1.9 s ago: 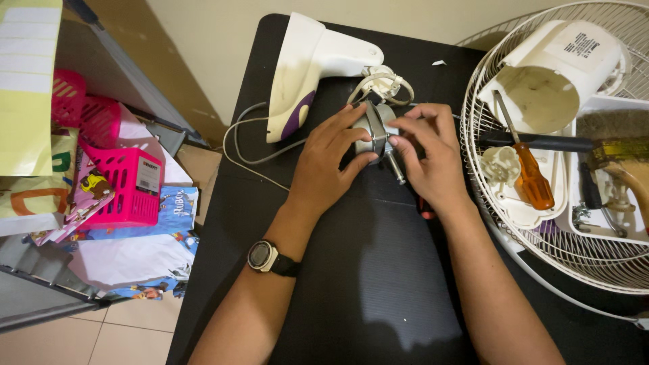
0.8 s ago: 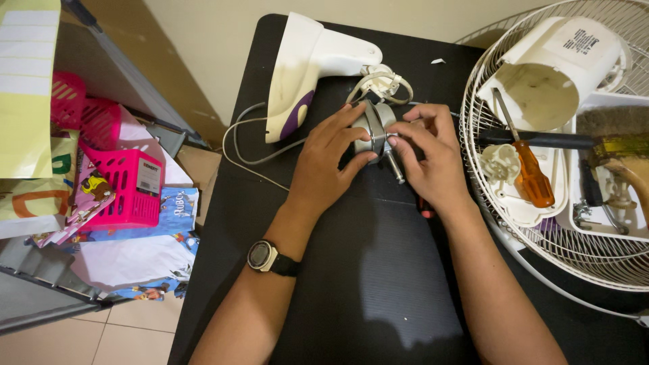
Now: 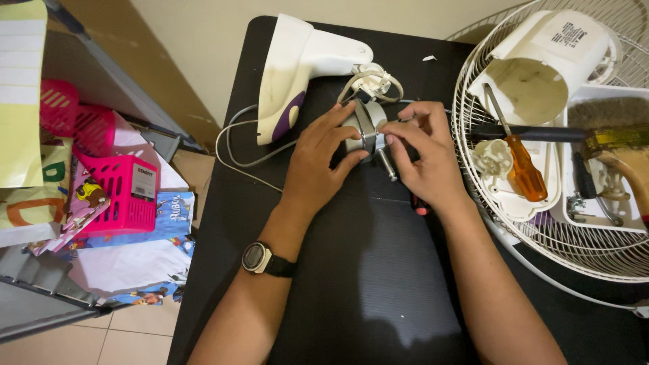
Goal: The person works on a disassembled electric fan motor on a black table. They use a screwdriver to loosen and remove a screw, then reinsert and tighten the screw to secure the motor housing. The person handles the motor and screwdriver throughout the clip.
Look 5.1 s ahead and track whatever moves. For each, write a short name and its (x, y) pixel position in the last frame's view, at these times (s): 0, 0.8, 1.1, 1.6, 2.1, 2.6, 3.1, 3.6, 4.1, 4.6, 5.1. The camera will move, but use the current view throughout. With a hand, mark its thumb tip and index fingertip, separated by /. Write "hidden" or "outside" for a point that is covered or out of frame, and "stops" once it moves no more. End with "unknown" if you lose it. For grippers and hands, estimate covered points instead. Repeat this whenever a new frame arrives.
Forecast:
red and black screwdriver: (419, 205) (419, 205) (419, 205) (419, 205) (419, 205) (419, 205) (419, 205) (419, 205) (419, 205) (423, 155) (433, 159)
left hand: (366, 156)/(354, 136) (366, 155)/(355, 134) (366, 154)/(355, 135) (366, 155)/(355, 134) (365, 155)/(355, 135) (366, 155)/(356, 134) (366, 154)/(356, 136) (365, 154)/(355, 134) (370, 155)/(361, 135) (376, 164)/(378, 149) (374, 159)/(374, 146)
right hand: (390, 140)/(383, 129) (390, 140)/(380, 128) (391, 140)/(381, 128) (389, 143)/(380, 128) (392, 139)/(384, 126) (390, 142)/(381, 127) (392, 141)/(382, 129) (389, 141)/(382, 127) (415, 166)/(415, 140) (411, 189)/(418, 162) (414, 192)/(431, 157)

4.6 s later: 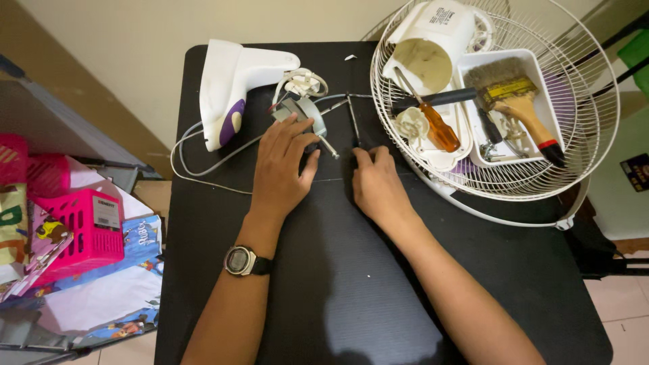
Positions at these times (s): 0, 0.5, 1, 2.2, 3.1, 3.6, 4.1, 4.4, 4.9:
silver fan motor: (303, 119) (300, 119) (304, 123) (297, 123) (297, 124) (296, 125) (296, 124) (298, 123) (294, 128)
red and black screwdriver: (358, 140) (356, 134) (310, 164) (287, 123) (288, 123) (286, 126) (285, 129) (274, 128) (232, 165)
left hand: (317, 153)/(314, 138) (312, 147)/(308, 135) (291, 112)/(290, 104) (300, 137)/(292, 128) (298, 134)/(290, 126) (297, 133)/(289, 125) (295, 131)/(289, 123) (292, 137)/(280, 123) (257, 154)/(257, 145)
right hand: (356, 173)/(356, 148) (350, 167)/(356, 134) (309, 186)/(306, 154) (318, 127)/(317, 120) (317, 128)/(316, 122) (316, 129)/(315, 124) (314, 129)/(316, 124) (315, 127)/(311, 112) (313, 129)/(313, 124)

